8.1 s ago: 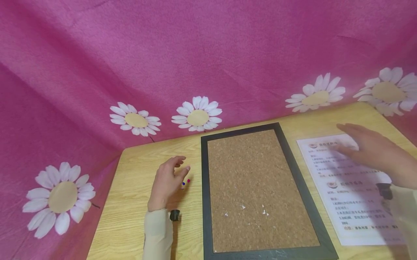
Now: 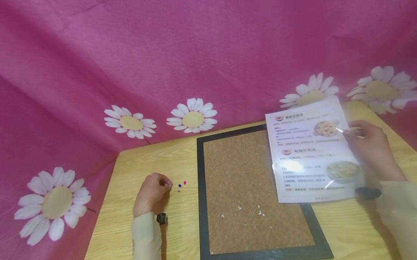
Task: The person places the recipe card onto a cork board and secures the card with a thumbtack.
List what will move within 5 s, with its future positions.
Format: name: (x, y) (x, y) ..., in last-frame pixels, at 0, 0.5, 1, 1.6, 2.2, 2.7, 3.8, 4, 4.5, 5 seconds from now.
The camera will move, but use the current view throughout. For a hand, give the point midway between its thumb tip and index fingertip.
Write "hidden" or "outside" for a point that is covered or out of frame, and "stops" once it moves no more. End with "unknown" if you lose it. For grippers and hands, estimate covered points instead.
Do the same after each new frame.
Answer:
laminated recipe card: (314, 150) (302, 162) (295, 173) (274, 181) (263, 186) (260, 186) (253, 185) stops
pale pink thumbtack: hidden hidden hidden hidden (191, 171) (206, 152) (209, 147) stops
left hand: (174, 185) (174, 183) (175, 181) (176, 175) (196, 168) (209, 152) (212, 143) stops
right hand: (344, 127) (326, 135) (316, 153) (298, 162) (285, 167) (282, 167) (276, 167) (276, 167) (280, 159) (278, 155)

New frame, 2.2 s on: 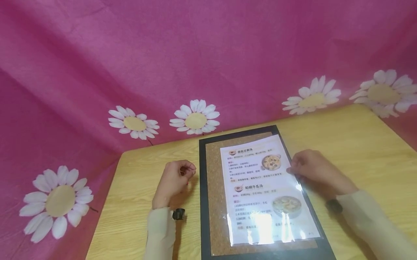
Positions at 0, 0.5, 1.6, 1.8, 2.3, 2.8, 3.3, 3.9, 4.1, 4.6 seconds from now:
laminated recipe card: (265, 188) (261, 188) (255, 187) stops
pale pink thumbtack: (194, 172) (209, 153) (211, 149) stops
left hand: (198, 169) (211, 153) (214, 145) stops
right hand: (287, 169) (284, 169) (278, 169) (278, 169) (282, 161) (280, 157) (285, 157) stops

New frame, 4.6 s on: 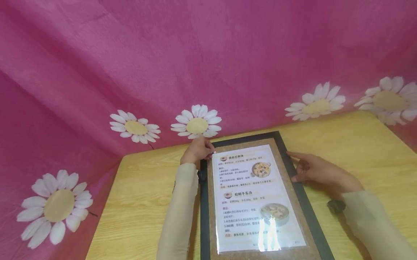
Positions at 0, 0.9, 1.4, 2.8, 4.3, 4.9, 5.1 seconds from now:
left hand: (217, 149) (188, 173) (181, 191) (185, 193) (184, 195) (185, 192) (185, 190)

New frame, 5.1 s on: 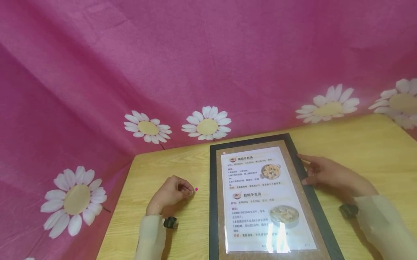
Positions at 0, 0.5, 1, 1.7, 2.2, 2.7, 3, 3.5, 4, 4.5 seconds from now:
pale pink thumbtack: (194, 192) (200, 188) (215, 176) (229, 160) (240, 154) (253, 149) (262, 146) (271, 145) (274, 147) hidden
left hand: (194, 190) (202, 185) (216, 174) (231, 161) (241, 154) (253, 147) (262, 144) (272, 144) stops

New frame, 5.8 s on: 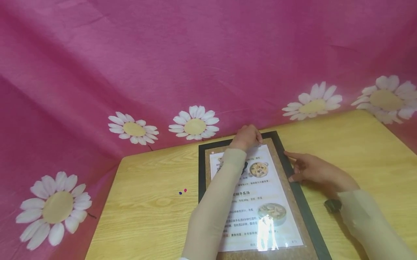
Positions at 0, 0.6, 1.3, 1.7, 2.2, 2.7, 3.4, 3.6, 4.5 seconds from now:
left hand: (261, 143) (258, 139) (237, 140) (208, 148) (189, 162) (185, 182) (184, 190) stops

